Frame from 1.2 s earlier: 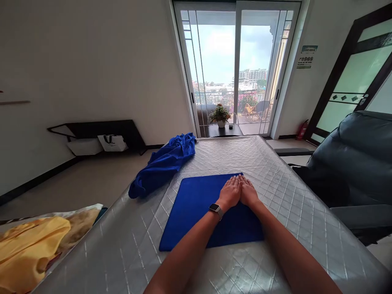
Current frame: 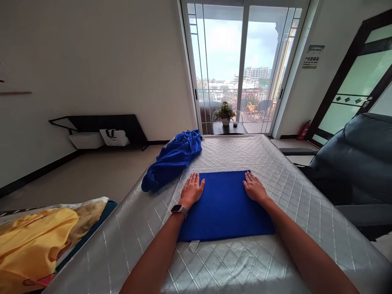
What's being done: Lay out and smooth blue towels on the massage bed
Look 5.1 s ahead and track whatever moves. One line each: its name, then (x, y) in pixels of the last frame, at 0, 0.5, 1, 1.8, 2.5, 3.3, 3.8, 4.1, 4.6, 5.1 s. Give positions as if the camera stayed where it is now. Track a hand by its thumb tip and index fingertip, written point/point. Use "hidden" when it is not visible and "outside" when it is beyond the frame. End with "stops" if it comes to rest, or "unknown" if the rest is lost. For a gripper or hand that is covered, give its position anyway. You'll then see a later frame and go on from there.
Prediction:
left hand: (204, 180)/(198, 174) (204, 180)/(198, 174) (204, 180)/(198, 174) (204, 180)/(198, 174) (214, 182)/(212, 175) (224, 196)/(219, 185) (206, 194)/(197, 184) (207, 194)/(198, 184) (207, 194)/(198, 184) (200, 194)/(197, 185)
right hand: (244, 181)/(246, 174) (244, 182)/(246, 174) (244, 182)/(246, 174) (245, 189)/(248, 180) (245, 189)/(247, 179) (246, 189)/(248, 179) (246, 189)/(248, 180) (246, 190)/(248, 180) (247, 196)/(249, 185) (247, 198)/(250, 187)

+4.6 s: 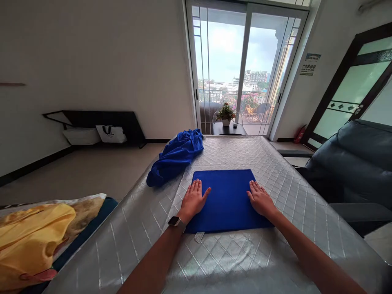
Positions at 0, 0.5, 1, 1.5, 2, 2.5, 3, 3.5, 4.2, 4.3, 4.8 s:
left hand: (210, 190)/(201, 181) (203, 190)/(200, 182) (209, 188)/(202, 180) (256, 199)/(249, 187) (254, 198)/(249, 187) (225, 197)/(219, 185) (209, 199)/(202, 187) (209, 199)/(202, 187) (209, 199)/(202, 187) (209, 199)/(203, 187) (235, 203)/(229, 189)
right hand: (248, 193)/(250, 183) (248, 194)/(250, 185) (249, 194)/(250, 184) (248, 195)/(249, 185) (248, 195)/(250, 185) (248, 194)/(251, 184) (248, 194)/(250, 184) (249, 196)/(251, 186) (249, 205)/(252, 192) stops

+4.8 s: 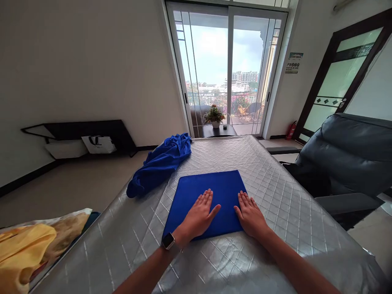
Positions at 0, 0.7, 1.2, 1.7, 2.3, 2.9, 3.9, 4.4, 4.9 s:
left hand: (218, 208)/(214, 193) (234, 217)/(230, 199) (195, 223)/(191, 204) (191, 223)/(186, 205) (191, 223)/(187, 205) (191, 223)/(189, 204) (193, 221)/(186, 205) (191, 223)/(186, 205) (187, 218)/(181, 204)
right hand: (235, 207)/(238, 194) (236, 207)/(238, 194) (235, 206)/(238, 194) (234, 207)/(238, 194) (235, 217)/(240, 202) stops

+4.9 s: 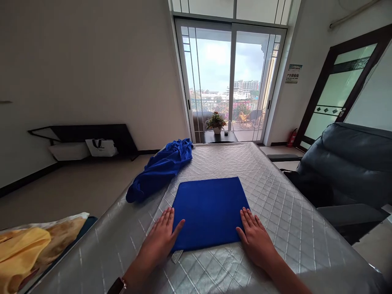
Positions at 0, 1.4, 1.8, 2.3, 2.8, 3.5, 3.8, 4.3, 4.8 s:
left hand: (186, 225)/(180, 210) (186, 212)/(183, 200) (187, 213)/(183, 200) (186, 213)/(183, 200) (225, 209)/(222, 196) (207, 203)/(204, 192) (191, 201)/(187, 190) (193, 200)/(187, 190) (189, 201)/(187, 191)
right hand: (236, 227)/(240, 211) (238, 227)/(241, 211) (234, 208)/(237, 196) (232, 198)/(236, 189) (232, 198)/(236, 188) (233, 198)/(236, 188) (232, 198)/(236, 189) (231, 194)/(235, 185) (230, 186)/(234, 178)

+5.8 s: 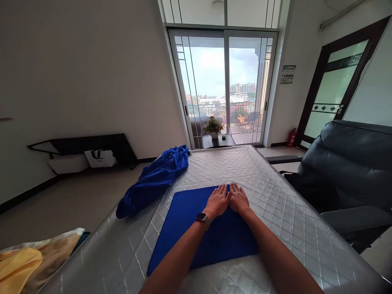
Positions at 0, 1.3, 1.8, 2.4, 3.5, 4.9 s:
left hand: (229, 195)/(227, 187) (187, 197)/(185, 190) (188, 196)/(183, 190) unknown

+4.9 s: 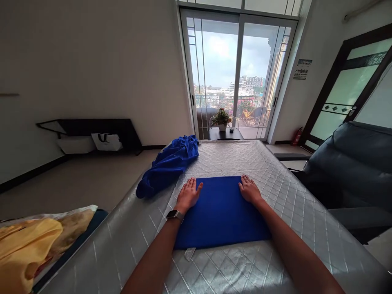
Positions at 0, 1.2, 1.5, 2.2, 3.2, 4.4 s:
left hand: (201, 185)/(195, 179) (201, 185)/(194, 179) (221, 185)/(215, 177) (217, 192)/(210, 184) (203, 193)/(194, 185) (242, 199)/(238, 187)
right hand: (239, 184)/(241, 176) (238, 186)/(241, 178) (238, 186)/(241, 178) (239, 186)/(242, 178) (241, 191)/(243, 182) (242, 199)/(244, 188)

